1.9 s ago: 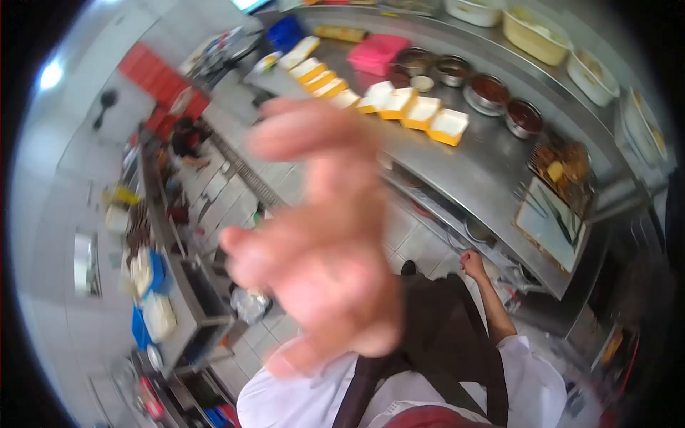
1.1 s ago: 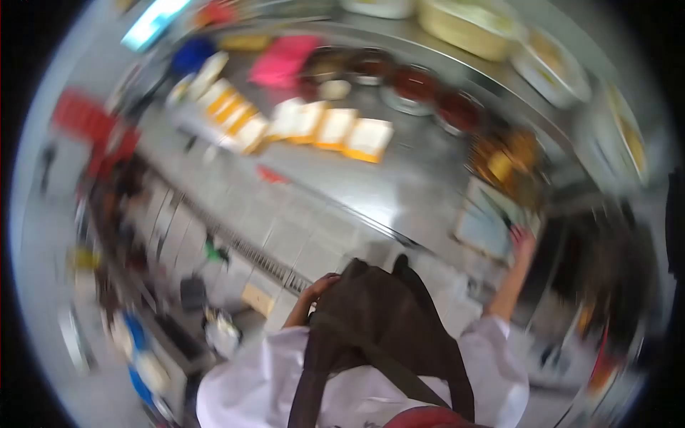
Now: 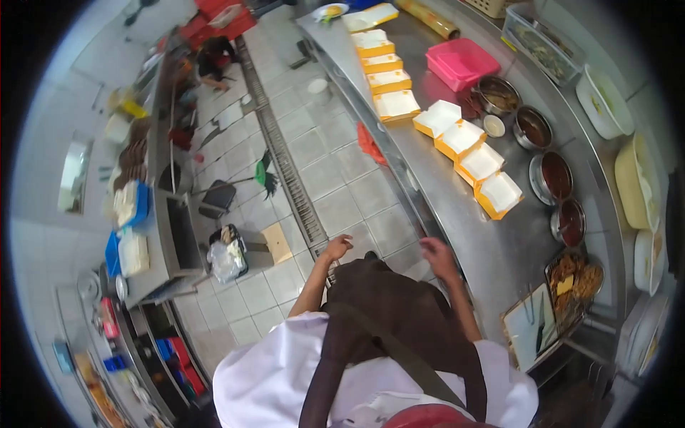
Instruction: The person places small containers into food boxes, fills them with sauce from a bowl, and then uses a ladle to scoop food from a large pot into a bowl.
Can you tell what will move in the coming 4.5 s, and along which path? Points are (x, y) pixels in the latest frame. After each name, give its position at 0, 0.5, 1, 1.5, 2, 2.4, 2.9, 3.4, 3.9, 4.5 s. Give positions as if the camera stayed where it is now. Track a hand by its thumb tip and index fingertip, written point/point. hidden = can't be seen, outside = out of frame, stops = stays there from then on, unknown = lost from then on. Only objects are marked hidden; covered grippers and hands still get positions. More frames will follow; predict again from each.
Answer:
yellow and white food box: (499, 195) (499, 195) (499, 195) (499, 195) (499, 195) (499, 195) (506, 224) (507, 231) stops
left hand: (350, 243)/(351, 235) (333, 235)/(338, 237) (312, 63)/(333, 63) (336, 52)/(344, 58) (377, 68)/(376, 79) (363, 76)/(355, 80) (410, 176)/(409, 174) (440, 265)/(441, 262) (408, 304)/(405, 302) (320, 344)/(325, 337)
right hand: (424, 248)/(424, 240) (380, 230)/(380, 224) (308, 65)/(307, 49) (389, 54)/(392, 47) (445, 158)/(455, 158) (507, 216)/(519, 221) (510, 233)/(517, 226) (532, 329)/(543, 329) (530, 306)/(539, 303) (389, 309)/(403, 285)

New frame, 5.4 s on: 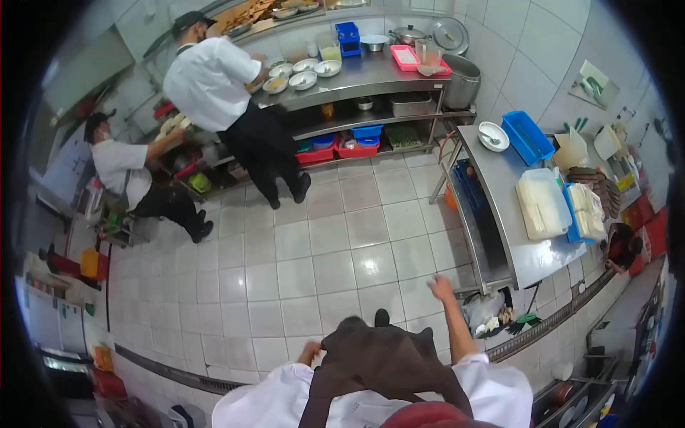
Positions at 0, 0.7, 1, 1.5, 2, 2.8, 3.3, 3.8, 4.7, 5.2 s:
clear plastic sheet: hidden hidden hidden (401, 56) (401, 45) (396, 32) (394, 37) (412, 40) (463, 270) (474, 391)
clear plastic sheet: hidden hidden hidden hidden hidden hidden hidden hidden (452, 311) outside
left hand: (325, 346)/(326, 350) (312, 158)/(310, 163) (363, 72)/(362, 71) (390, 51)/(390, 49) (397, 45)/(395, 46) (396, 32)/(395, 33) (390, 34)/(390, 35) (412, 44)/(416, 47) (485, 263)/(484, 268) (501, 392)/(501, 392)
right hand: (426, 281)/(433, 274) (396, 91)/(398, 93) (394, 46)/(402, 47) (400, 52)/(401, 52) (403, 46)/(404, 45) (402, 28)/(401, 29) (398, 38)/(399, 40) (422, 43)/(425, 41) (450, 333)/(451, 332) outside

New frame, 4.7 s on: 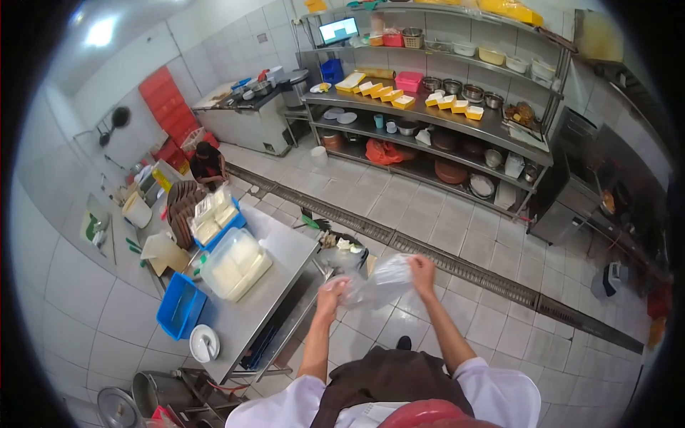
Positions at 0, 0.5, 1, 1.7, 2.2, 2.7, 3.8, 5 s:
clear plastic sheet: (362, 292) (416, 203) (437, 132) (462, 113) (459, 98) (438, 99) (435, 97) (397, 62)
clear plastic sheet: (394, 273) (465, 202) (503, 163) (472, 111) (471, 107) (471, 108) (474, 117) hidden
left hand: (342, 281)/(345, 278) (400, 185)/(399, 185) (437, 118)/(438, 119) (458, 106)/(459, 107) (457, 96)/(457, 96) (433, 92)/(433, 93) (429, 92)/(430, 92) (394, 55)/(395, 57)
right hand: (409, 258)/(407, 259) (475, 189)/(473, 185) (509, 150)/(509, 151) (468, 103)/(473, 104) (477, 101)/(479, 103) (478, 104)/(479, 101) (472, 117)/(472, 114) (411, 48)/(410, 48)

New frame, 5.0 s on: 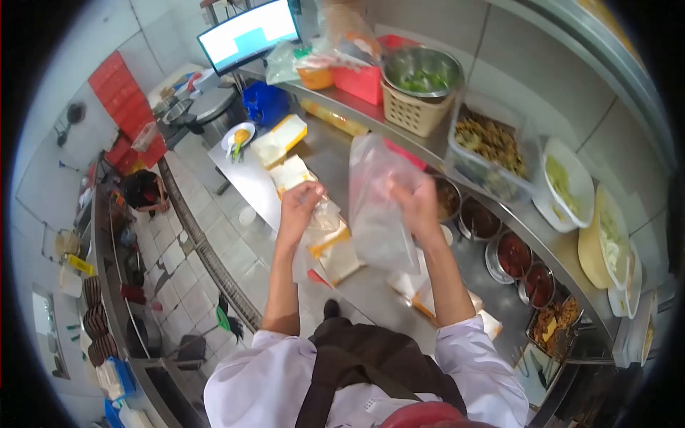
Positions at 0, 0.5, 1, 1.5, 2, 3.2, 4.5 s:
clear plastic sheet: (319, 225) (260, 181) (297, 166) (425, 282) (466, 304) (461, 310) (461, 304)
left hand: (322, 186)/(324, 190) (257, 168)/(259, 150) (289, 152)/(285, 138) (408, 284)/(422, 273) (446, 315)/(442, 315) (445, 318)/(429, 315) (449, 316)/(437, 312)
right hand: (391, 178)/(389, 167) (386, 16)/(394, 15) (358, 12)/outside (440, 271)/(439, 274) (481, 291)/(482, 289) (484, 288)/(487, 287) (461, 306)/(461, 297)

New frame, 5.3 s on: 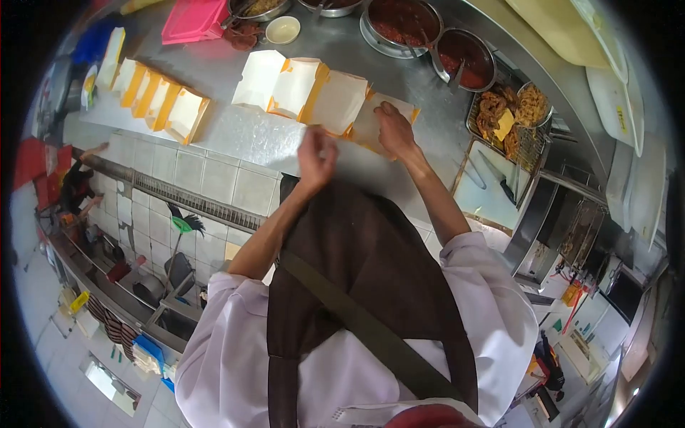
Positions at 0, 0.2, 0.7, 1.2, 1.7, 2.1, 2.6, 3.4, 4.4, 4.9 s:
left hand: (330, 140)/(325, 131) (372, 145)/(382, 130) (370, 156)/(375, 147) (371, 157)/(374, 146) (375, 177)/(380, 154) (272, 190)/(277, 165) (194, 218)/(208, 199) (133, 201)/(132, 192) (122, 207)/(120, 198) (101, 185)/(97, 174)
right hand: (387, 121)/(379, 109) (385, 123)/(385, 111) (386, 126)/(387, 110) (389, 121)/(394, 108) (427, 128)/(424, 117) (318, 214)/(304, 200) (124, 102)/(122, 95) unknown

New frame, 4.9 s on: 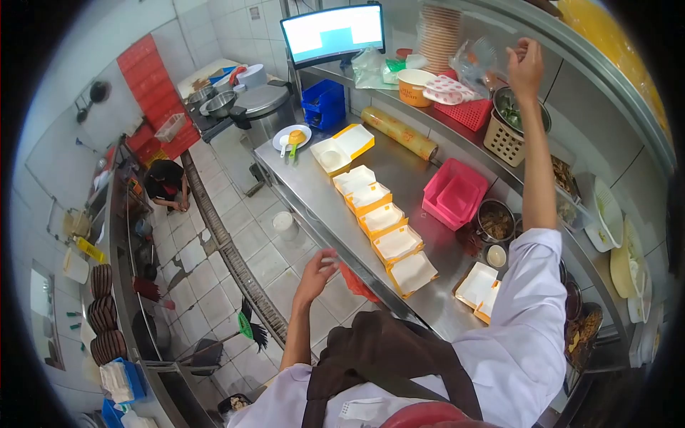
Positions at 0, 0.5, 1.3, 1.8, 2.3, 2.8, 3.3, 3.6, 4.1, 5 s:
clear plastic bag of sauce cups: (476, 64) (461, 73) (467, 70) (467, 70) (467, 70) (467, 70) (467, 70) (467, 70) (467, 70) hidden
small clear sauce cup: hidden (432, 215) (445, 238) (394, 254) (415, 239) (435, 242) (454, 239) stops
small clear sauce cup: hidden hidden (445, 238) (391, 255) (386, 260) (385, 269) (400, 267) (446, 244) (452, 242) hidden
small clear sauce cup: hidden hidden (445, 239) (389, 258) (386, 261) (383, 271) (395, 268) (370, 268) (392, 272) (442, 248)
left hand: (336, 263)/(334, 248) (428, 179)/(435, 177) (354, 269)/(359, 264) (397, 265)/(394, 241) (393, 266)/(389, 245) (381, 265)/(383, 258) (393, 267)/(395, 261) (374, 264)/(378, 260) (387, 269)/(388, 263) (404, 264)/(406, 253)
right hand: (504, 49)/(514, 39) (476, 92)/(474, 81) (449, 245)/(452, 240) (404, 265)/(406, 260) (416, 250)/(417, 247) (426, 248)/(435, 229) (397, 279)/(398, 258) (438, 251)/(444, 233) (395, 278)/(393, 260) (436, 251)/(442, 252)

